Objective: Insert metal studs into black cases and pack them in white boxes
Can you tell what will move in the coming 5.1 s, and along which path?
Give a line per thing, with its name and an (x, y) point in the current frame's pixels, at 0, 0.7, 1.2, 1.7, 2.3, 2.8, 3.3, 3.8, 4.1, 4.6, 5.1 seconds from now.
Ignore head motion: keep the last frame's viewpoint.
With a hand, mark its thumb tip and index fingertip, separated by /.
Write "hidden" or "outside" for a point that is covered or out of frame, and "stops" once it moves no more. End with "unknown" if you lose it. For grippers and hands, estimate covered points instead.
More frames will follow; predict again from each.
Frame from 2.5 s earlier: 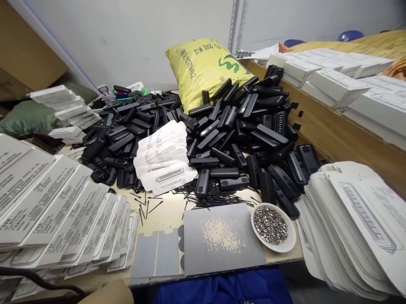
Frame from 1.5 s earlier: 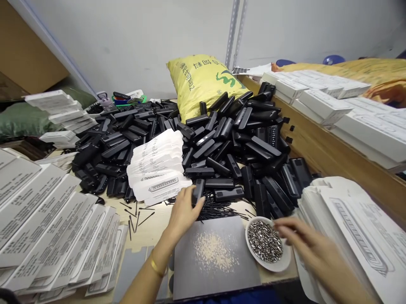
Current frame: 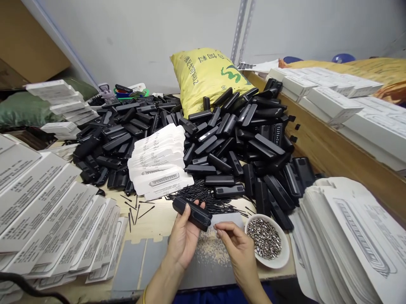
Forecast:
black plastic case: (192, 213) (198, 217) (197, 217) (202, 205) (209, 206) (209, 206) (209, 206) (209, 206) (209, 206) (209, 206) (213, 197)
white printed box: (164, 182) (164, 182) (164, 182) (164, 182) (158, 184) (162, 190) (189, 225) (199, 240) (199, 243) (183, 263) (174, 218)
left hand: (190, 205)/(190, 199) (194, 209)/(195, 204) (194, 209)/(194, 205) (210, 209)/(206, 197) (158, 192)/(159, 177) (174, 190)/(180, 194) (197, 208)/(196, 188) (207, 207)/(200, 185) (207, 210)/(189, 188) (182, 234)/(176, 207) (177, 222)/(172, 199)
right hand: (218, 229)/(216, 227) (223, 228)/(220, 230) (220, 233)/(219, 229) (256, 225)/(255, 222) (181, 187)/(182, 181) (189, 170)/(190, 172) (209, 173)/(207, 173) (204, 190)/(205, 194) (206, 190)/(207, 194) (201, 215)/(198, 216) (223, 203)/(221, 194)

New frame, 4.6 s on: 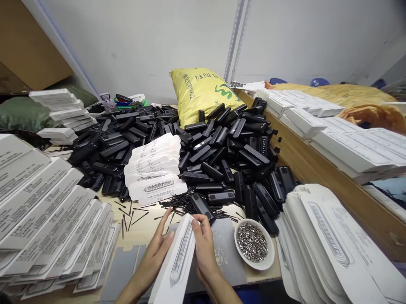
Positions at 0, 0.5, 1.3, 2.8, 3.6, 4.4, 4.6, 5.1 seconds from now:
black plastic case: (202, 208) (206, 203) (178, 217) hidden hidden hidden hidden hidden
white printed box: (176, 260) (170, 220) (177, 221) (189, 221) (130, 244) (108, 249) (103, 248) (98, 241)
left hand: (176, 237)/(171, 212) (171, 226)/(167, 204) (182, 228)/(177, 200) (189, 235)/(181, 215) (133, 244)/(125, 234) (111, 247)/(106, 241) (106, 245)/(101, 240) (100, 239)/(95, 235)
right hand: (194, 219)/(191, 220) (215, 208)/(213, 200) (207, 209)/(205, 213) (209, 229)/(207, 211) (226, 230)/(222, 224) (225, 228)/(223, 223) stops

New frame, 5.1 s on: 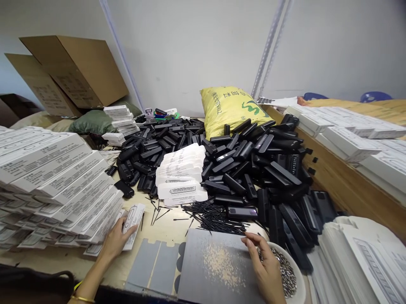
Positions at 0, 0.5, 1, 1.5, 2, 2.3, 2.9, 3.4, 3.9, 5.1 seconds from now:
black plastic case: (216, 187) (216, 187) (216, 187) (220, 186) (209, 198) (211, 216) (205, 223) (205, 224) (222, 245) (217, 224)
white printed box: (133, 225) (135, 223) (118, 236) stops
white printed box: (182, 193) (182, 193) (182, 193) (182, 193) (182, 193) (182, 193) (182, 193) (182, 193) (182, 193) (194, 222)
left hand: (134, 223)/(130, 219) (137, 225)/(132, 219) (150, 218)/(148, 205) (214, 191)/(220, 185) (218, 203)/(210, 188) (213, 208)/(212, 205) (203, 216)/(205, 212) (205, 218)/(205, 213) (225, 248)/(226, 238) (202, 211)/(215, 222)
right hand: (249, 242)/(246, 236) (250, 243)/(247, 237) (273, 253)/(272, 247) (268, 255)/(267, 258) (270, 256)/(268, 260) (267, 253)/(265, 258) (228, 236)/(224, 233) (228, 237)/(224, 240) (259, 239)/(257, 246) (215, 196)/(221, 198)

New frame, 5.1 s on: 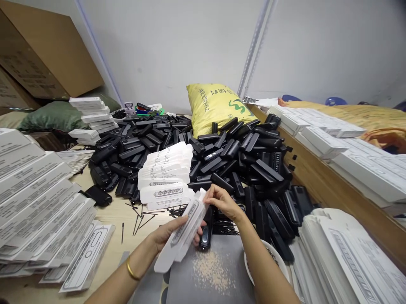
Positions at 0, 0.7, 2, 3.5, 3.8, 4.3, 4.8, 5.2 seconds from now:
black plastic case: (207, 230) hidden (218, 222) (205, 240) hidden hidden hidden hidden
white printed box: (183, 231) (207, 255) (184, 237) (209, 234) (202, 229) (175, 239) (114, 259) (106, 257)
left hand: (190, 218)/(204, 227) (213, 236)/(203, 214) (183, 245)/(181, 215) (209, 241)/(205, 229) (209, 233)/(195, 210) (184, 239)/(174, 218) (128, 237)/(112, 227) (162, 218)/(165, 207)
right hand: (205, 200)/(210, 201) (211, 218)/(210, 224) (213, 224)/(212, 212) (210, 218)/(212, 207) (201, 230)/(197, 227) (197, 227)/(186, 221) (143, 246)/(150, 222) (238, 233)/(233, 235)

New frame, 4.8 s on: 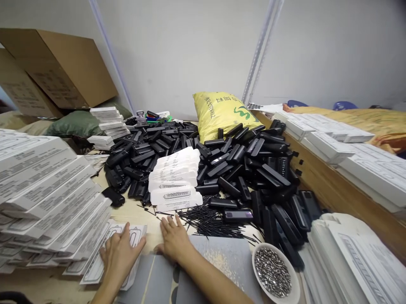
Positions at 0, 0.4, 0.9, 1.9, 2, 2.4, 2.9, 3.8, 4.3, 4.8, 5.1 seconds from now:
black plastic case: (223, 203) (223, 203) (226, 200) (212, 227) (214, 225) (235, 234) (226, 206) stops
white printed box: (176, 197) (176, 197) (176, 197) (176, 197) (176, 197) (176, 197) (178, 195) (207, 250) (222, 274) (217, 278) (230, 270)
left hand: (141, 235)/(126, 226) (172, 219)/(174, 209) (225, 205)/(229, 196) (207, 223)/(202, 213) (209, 222)/(204, 213) (230, 242)/(229, 230) (179, 208)/(177, 196) (216, 233)/(223, 232) (223, 248)/(206, 227) (220, 250)/(202, 224) (233, 296)/(227, 254)
right hand: (154, 245)/(160, 223) (246, 235)/(240, 237) (269, 256)/(267, 261) (230, 245)/(226, 249) (227, 244)/(225, 250) (262, 240)/(258, 246) (198, 205)/(196, 205) (227, 217)/(232, 217) (231, 237)/(227, 235) (228, 247)/(222, 248) (242, 233)/(236, 231)

